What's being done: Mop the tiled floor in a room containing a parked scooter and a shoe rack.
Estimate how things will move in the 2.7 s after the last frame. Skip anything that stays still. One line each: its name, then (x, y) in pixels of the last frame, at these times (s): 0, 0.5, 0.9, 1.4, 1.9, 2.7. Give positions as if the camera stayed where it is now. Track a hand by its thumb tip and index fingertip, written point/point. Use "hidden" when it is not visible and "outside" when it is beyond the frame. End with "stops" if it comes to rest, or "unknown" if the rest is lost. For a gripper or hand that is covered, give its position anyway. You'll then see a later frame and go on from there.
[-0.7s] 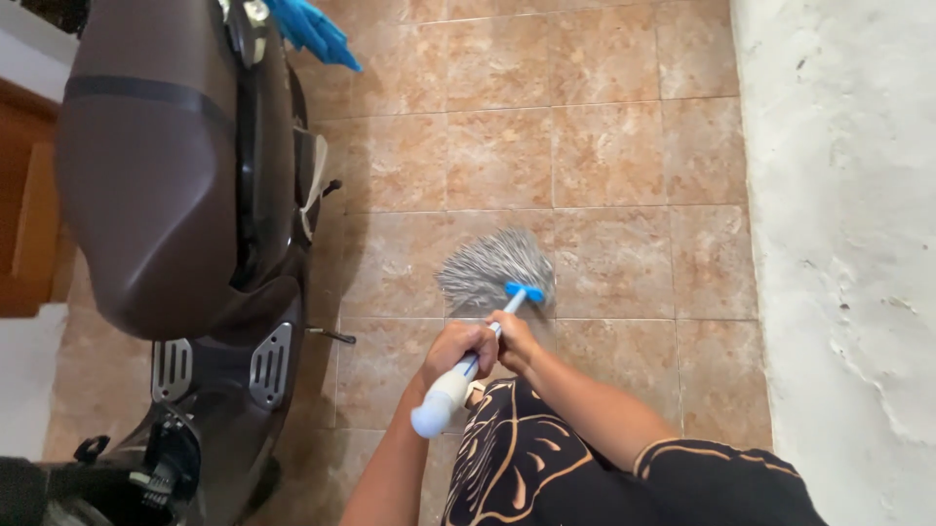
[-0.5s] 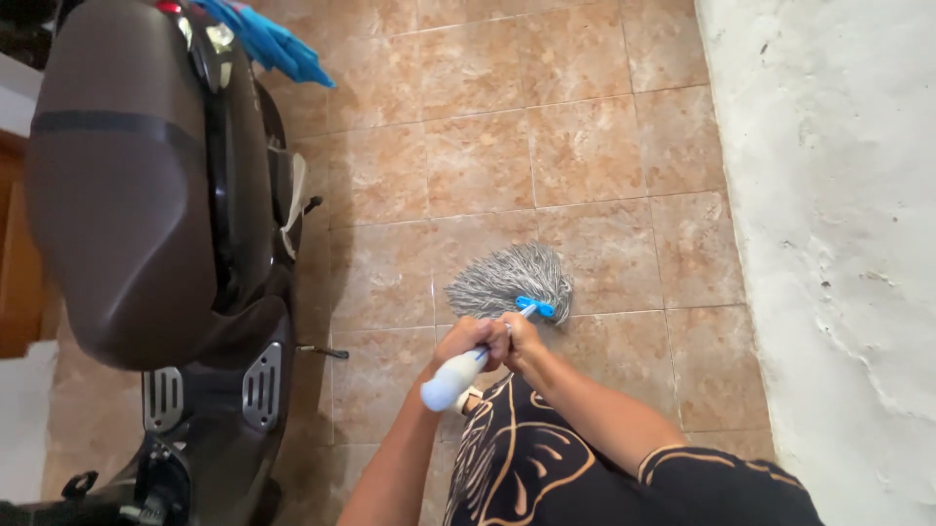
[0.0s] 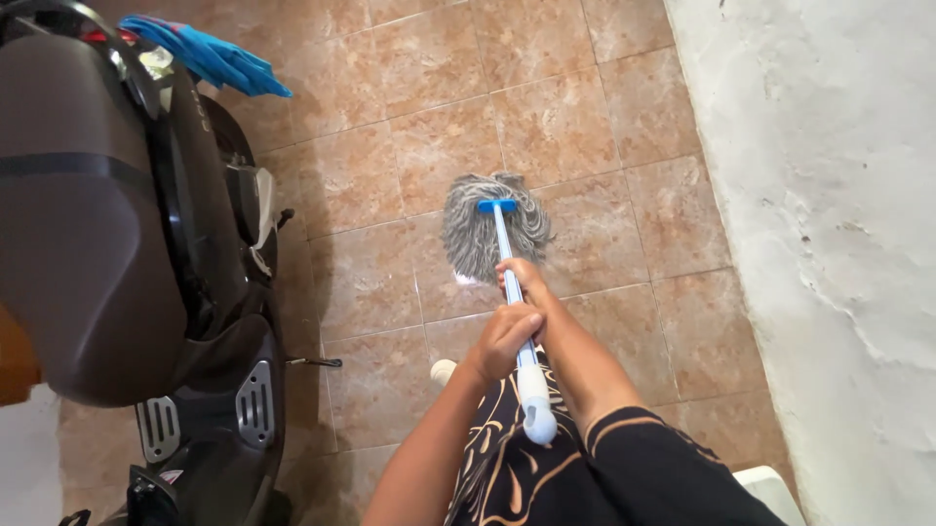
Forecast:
string mop with light blue handle: (507, 263) (575, 302) (589, 306) (604, 240) (699, 256) (756, 186)
left hand: (537, 316)/(530, 342) (590, 348)/(578, 379) (578, 377)/(564, 391) (612, 290)/(602, 316) (692, 229)/(673, 294) (856, 208)/(802, 241)
right hand: (498, 267)/(502, 273) (554, 295)/(554, 299) (563, 297)/(564, 305) (574, 228)/(579, 237) (639, 257)/(638, 265) (690, 185)/(691, 192)

